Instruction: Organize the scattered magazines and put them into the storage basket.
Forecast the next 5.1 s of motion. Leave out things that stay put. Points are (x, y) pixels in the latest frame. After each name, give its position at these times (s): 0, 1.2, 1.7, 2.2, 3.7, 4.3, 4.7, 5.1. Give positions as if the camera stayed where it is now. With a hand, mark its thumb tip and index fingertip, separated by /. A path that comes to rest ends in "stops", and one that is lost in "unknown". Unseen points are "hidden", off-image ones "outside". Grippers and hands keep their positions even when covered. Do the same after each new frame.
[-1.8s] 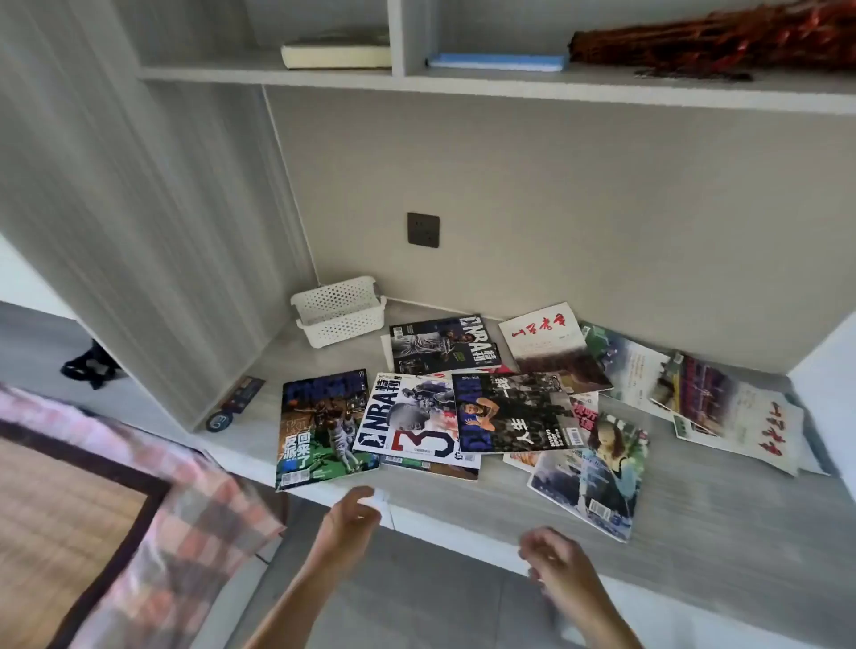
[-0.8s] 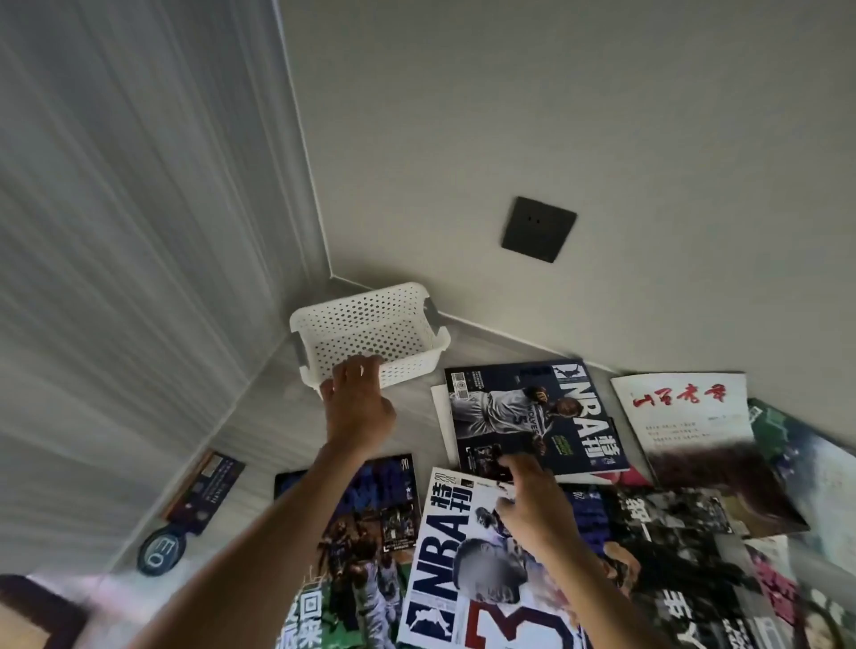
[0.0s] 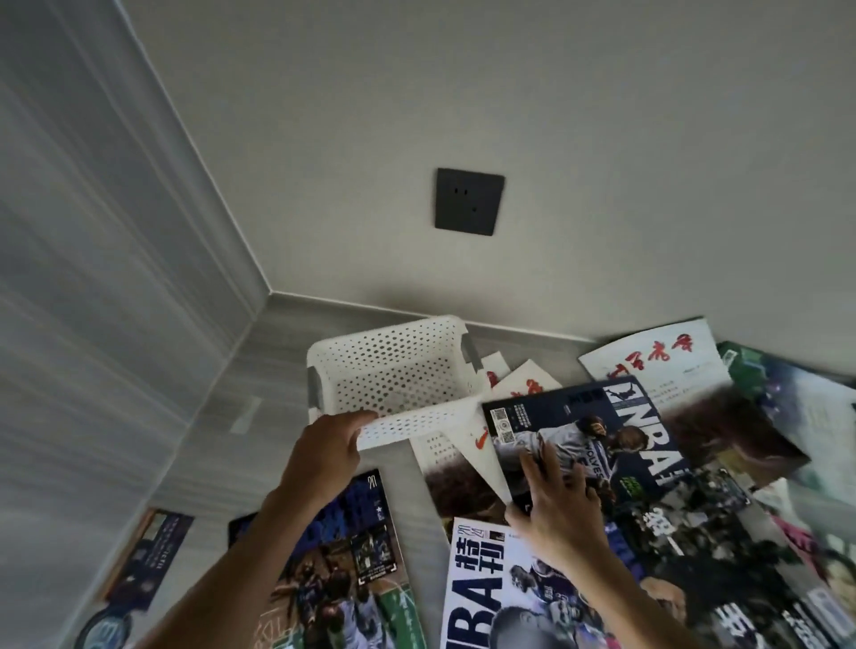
white perforated plastic basket: (396, 380) (414, 355) (414, 355) (422, 353) (386, 382) stops
navy NBA magazine with Wolves player: (584, 444) (585, 474) (568, 393) (381, 255) (397, 275) (404, 284) (397, 283) (397, 283)
dark NBA magazine with green court: (341, 582) (341, 582) (341, 582) (341, 582) (341, 582) (341, 582) (341, 582) (341, 619)
left hand: (357, 430)/(375, 408) (557, 471)/(522, 415) (491, 407)/(486, 398) (328, 310)/(327, 289) (327, 327)/(328, 308) (343, 328)/(344, 307) (295, 450)/(271, 427) (283, 598)/(248, 576)
right hand: (502, 501)/(526, 448) (629, 597)/(616, 558) (596, 444)/(614, 406) (460, 393)/(449, 359) (457, 289)/(466, 285) (459, 314)/(467, 296) (448, 405)/(445, 391) (373, 593)/(405, 551)

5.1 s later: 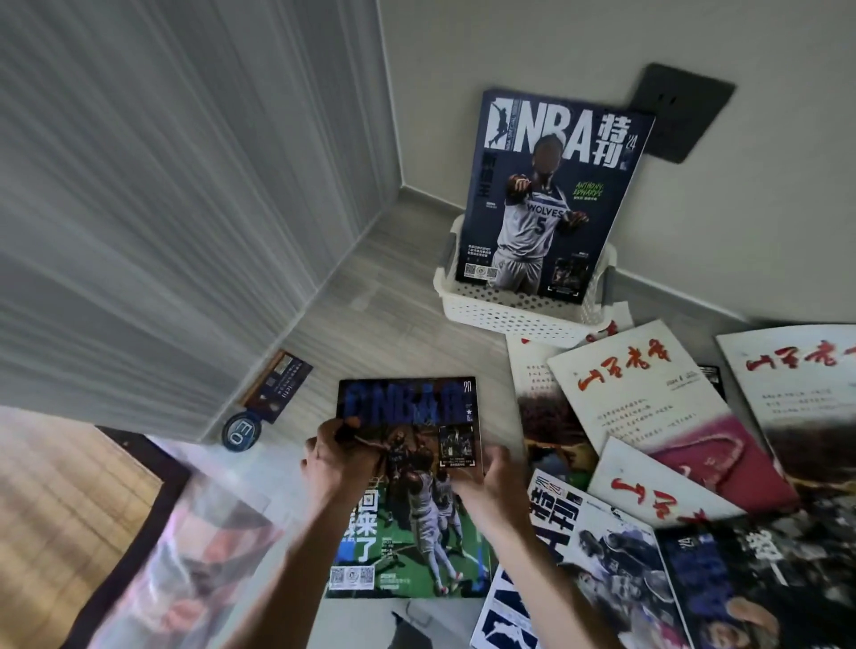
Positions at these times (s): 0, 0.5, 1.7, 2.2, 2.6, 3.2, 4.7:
dark NBA magazine with green court: (408, 486) (464, 389) (462, 456) (475, 387) (587, 116) (525, 195) (623, 164)
white NBA magazine with large red 3: (588, 575) (588, 575) (588, 575) (588, 575) (588, 575) (588, 575) (530, 365)
left hand: (373, 452)/(347, 426) (360, 412)/(370, 399) (410, 442)/(420, 409) (385, 387)/(392, 366) (473, 151)/(483, 150) (463, 215)/(460, 204) (448, 429)/(429, 370)
right hand: (449, 475)/(481, 453) (561, 382)/(527, 383) (516, 427)/(511, 401) (544, 386)/(546, 365) (661, 147)/(665, 126) (616, 229)/(620, 215) (590, 428)/(589, 403)

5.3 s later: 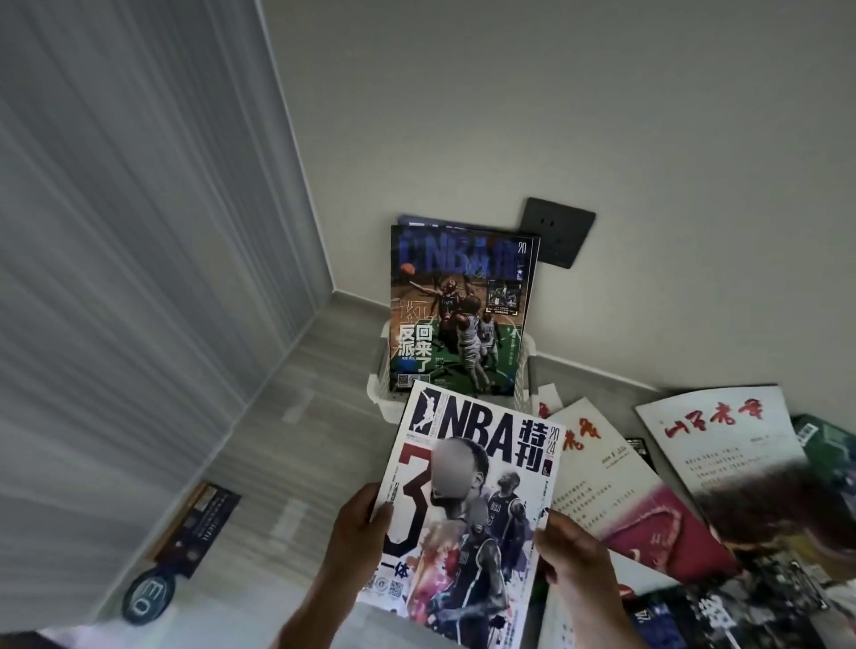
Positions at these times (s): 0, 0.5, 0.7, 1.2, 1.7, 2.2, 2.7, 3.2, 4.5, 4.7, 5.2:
white NBA magazine with large red 3: (461, 515) (474, 252) (466, 290) (456, 312) (456, 312) (456, 312) (456, 312) (456, 312) hidden hidden hidden
NBA magazine with white MVP cover and dark reverse: (736, 616) (736, 616) (736, 616) (736, 616) outside outside outside (512, 474) (456, 318) stops
white magazine with red calligraphy and forest landscape: (629, 589) (629, 589) (629, 589) (629, 589) (629, 589) (629, 589) (629, 589) (629, 589) (629, 589) (629, 589) outside
left hand: (386, 512)/(402, 501) (392, 290)/(398, 277) (392, 310)/(396, 302) (407, 384)/(410, 366) outside/(578, 619) outside/(639, 587) (623, 585)/(623, 531) (407, 456)/(423, 430) (407, 311)/(390, 308) (441, 401)/(437, 379) (568, 636)/(564, 595)
right hand: (529, 537)/(521, 524) (544, 281)/(546, 272) (530, 302)/(533, 294) (541, 381)/(533, 378) (710, 648)/(700, 620) outside outside/(703, 627) (591, 493)/(576, 475) (516, 319)/(526, 299) (535, 412)/(537, 385) outside/(669, 626)

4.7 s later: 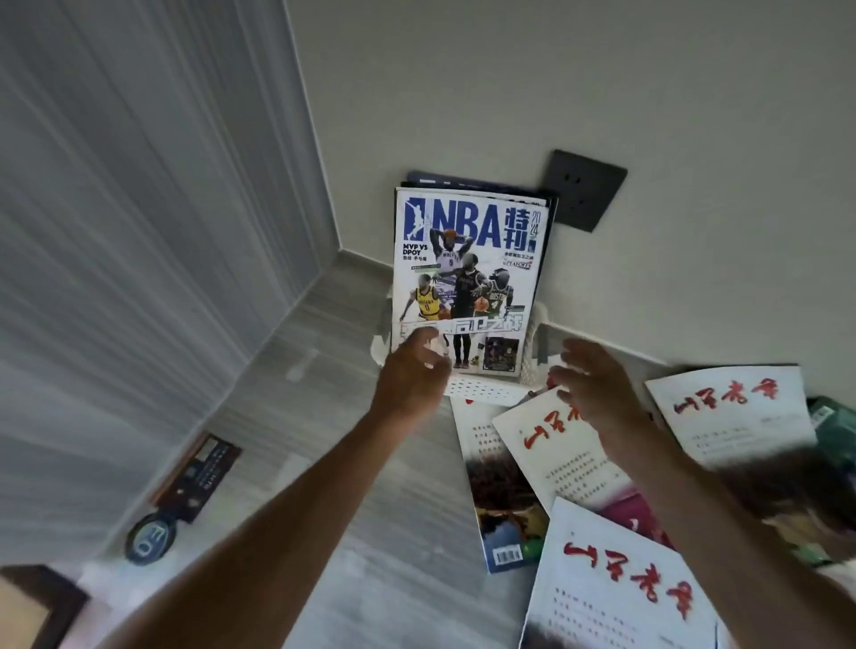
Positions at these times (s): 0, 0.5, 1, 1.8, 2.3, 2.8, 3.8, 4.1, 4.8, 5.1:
white magazine with red calligraphy and forest landscape: (618, 589) outside outside (491, 422) (477, 243) (460, 284) (404, 246) stops
white magazine with red calligraphy and pink picture: (575, 462) (575, 462) (575, 462) (575, 462) (575, 462) (575, 462) (566, 571) (559, 488) (496, 310) (491, 256)
left hand: (451, 367)/(447, 345) (567, 607)/(565, 568) (559, 568)/(562, 540) (393, 413)/(412, 398) (392, 253)/(400, 246) (412, 337)/(417, 319) (542, 596)/(545, 561) (514, 536)/(524, 509) (399, 313)/(421, 301) (398, 255)/(414, 253)
right hand: (548, 385)/(552, 358) (672, 632)/(669, 604) (671, 629)/(677, 594) (552, 416)/(548, 406) (541, 262)/(529, 263) (547, 360)/(548, 344) (608, 601)/(625, 567) (631, 525)/(627, 507) (591, 324)/(581, 321) (568, 270)/(560, 267)

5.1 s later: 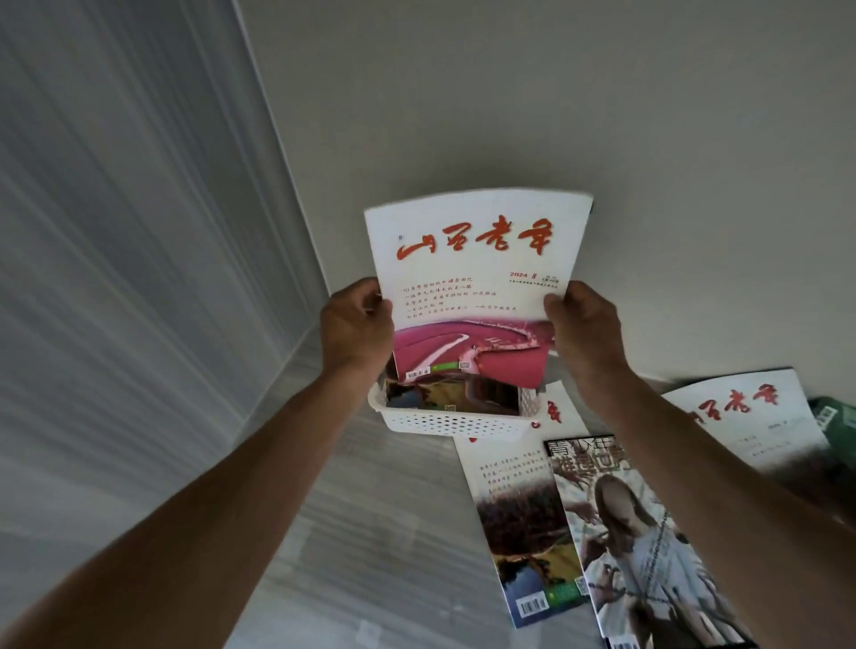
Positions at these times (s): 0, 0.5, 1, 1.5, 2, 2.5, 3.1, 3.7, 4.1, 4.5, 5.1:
white magazine with red calligraphy and pink picture: (473, 289) (463, 323) (463, 330) (463, 330) (463, 330) (463, 330) hidden hidden hidden hidden hidden
white magazine with red calligraphy and forest landscape: (519, 515) (519, 515) (520, 481) (532, 490) (557, 545) (545, 528) (480, 329) (452, 338) stops
black-bordered magazine with woman and reaching hands: (635, 549) (635, 549) (613, 539) (646, 553) (667, 537) stops
left hand: (383, 298)/(398, 294) (401, 360)/(397, 344) (545, 572)/(536, 539) (522, 547)/(517, 531) (477, 583)/(490, 567) (437, 584)/(459, 551) (380, 329)/(384, 312) (379, 339)/(372, 322) (577, 631)/(586, 579) outside outside
right hand: (546, 296)/(539, 293) (533, 371)/(554, 343) (619, 574)/(649, 520) outside/(598, 624) (674, 634)/(669, 587) (617, 531)/(617, 521) (570, 332)/(560, 335) (523, 354)/(530, 328) (734, 645)/(721, 604) outside outside

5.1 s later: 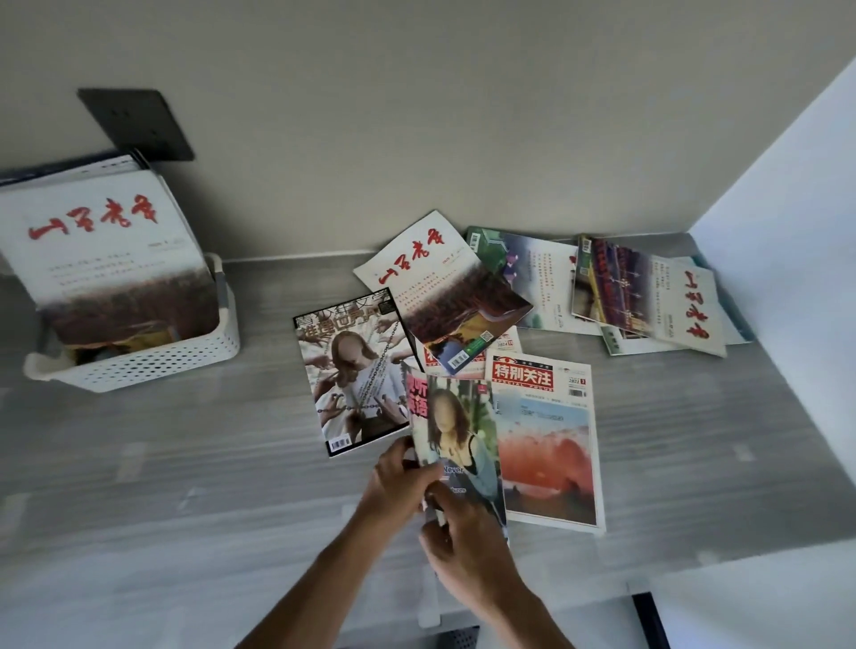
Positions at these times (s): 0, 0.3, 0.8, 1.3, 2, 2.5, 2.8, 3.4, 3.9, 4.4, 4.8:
English magazine with woman and pink title: (457, 448) (396, 444) (197, 417) (26, 230) (114, 279) (114, 279) (114, 279) (114, 279) (114, 279) hidden hidden
black-bordered magazine with woman and reaching hands: (358, 371) (358, 371) (358, 371) (358, 371) (346, 366) (344, 373) (303, 411) (203, 376) (17, 243) (69, 270) (44, 273)
left hand: (422, 466)/(420, 448) (352, 461)/(358, 447) (119, 456)/(128, 459) outside (142, 402)/(147, 391) (299, 404)/(301, 411) (277, 427)/(285, 405) (140, 414)/(130, 395) outside (21, 294)/(23, 278) (107, 351)/(100, 330)
right hand: (418, 514)/(404, 502) (425, 456)/(439, 429) (257, 411)/(254, 424) (114, 236)/(105, 255) (279, 399)/(305, 367) (320, 428)/(313, 385) (317, 446)/(308, 417) (269, 382)/(259, 381) (146, 254)/(143, 253) (166, 295)/(137, 281) (244, 352)/(222, 330)

